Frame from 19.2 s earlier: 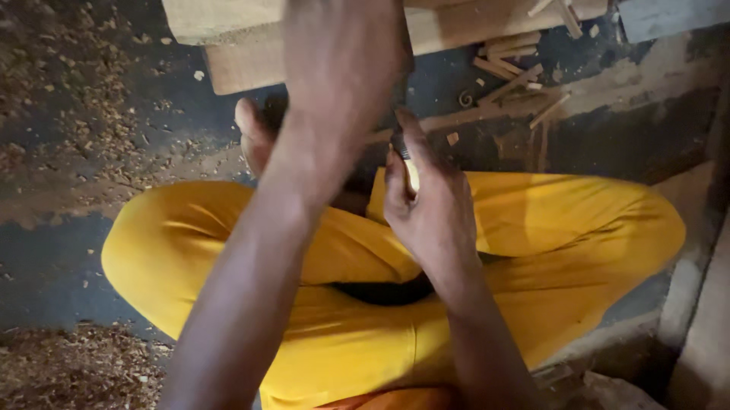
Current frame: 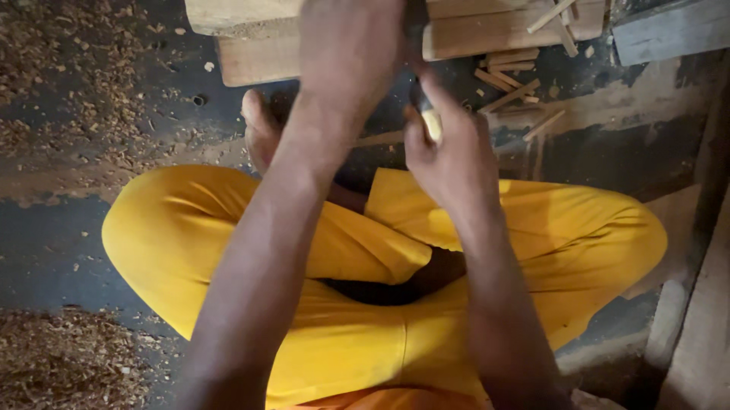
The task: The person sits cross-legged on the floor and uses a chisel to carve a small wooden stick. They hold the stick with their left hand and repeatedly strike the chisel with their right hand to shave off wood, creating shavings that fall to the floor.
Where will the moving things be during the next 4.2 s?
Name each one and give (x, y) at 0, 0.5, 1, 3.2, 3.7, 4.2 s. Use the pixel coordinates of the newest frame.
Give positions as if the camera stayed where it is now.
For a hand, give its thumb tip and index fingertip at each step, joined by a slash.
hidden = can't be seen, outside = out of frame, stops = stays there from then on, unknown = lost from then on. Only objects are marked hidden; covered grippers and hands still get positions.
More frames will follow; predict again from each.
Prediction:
wide chisel with blue neck and wooden handle: (419, 77) (401, 53) (415, 28) (397, 34) (424, 84) (422, 112)
left hand: (394, 29)/(381, 7) (394, 9)/outside outside unknown
right hand: (411, 117)/(416, 60) (387, 76)/(392, 24) (399, 82)/(422, 24) (390, 73)/(397, 13) (423, 157)/(435, 107) (402, 116)/(406, 94)

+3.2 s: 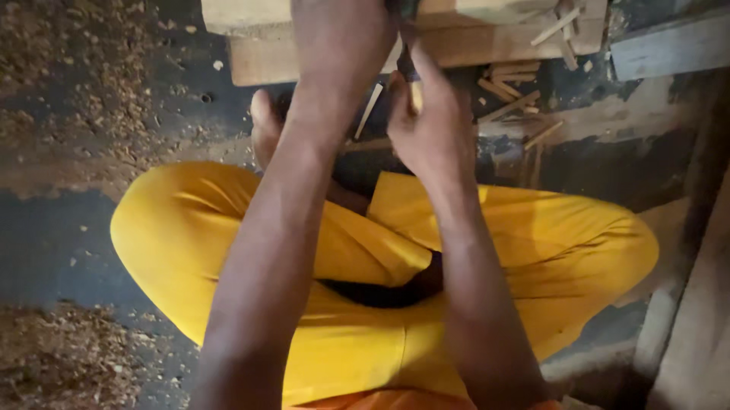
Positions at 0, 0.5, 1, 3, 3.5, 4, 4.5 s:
wide chisel with blue neck and wooden handle: (407, 46) (432, 94) (429, 121) (437, 96) (435, 96) (458, 91) (503, 73)
small wooden stick: hidden hidden hidden hidden hidden (405, 24) (395, 63)
right hand: (399, 83)/(408, 26) (429, 165)/(442, 117) (409, 125)/(414, 104) (421, 157)/(443, 110) (422, 159)/(442, 108) (456, 149)/(475, 102) (503, 127)/(518, 79)

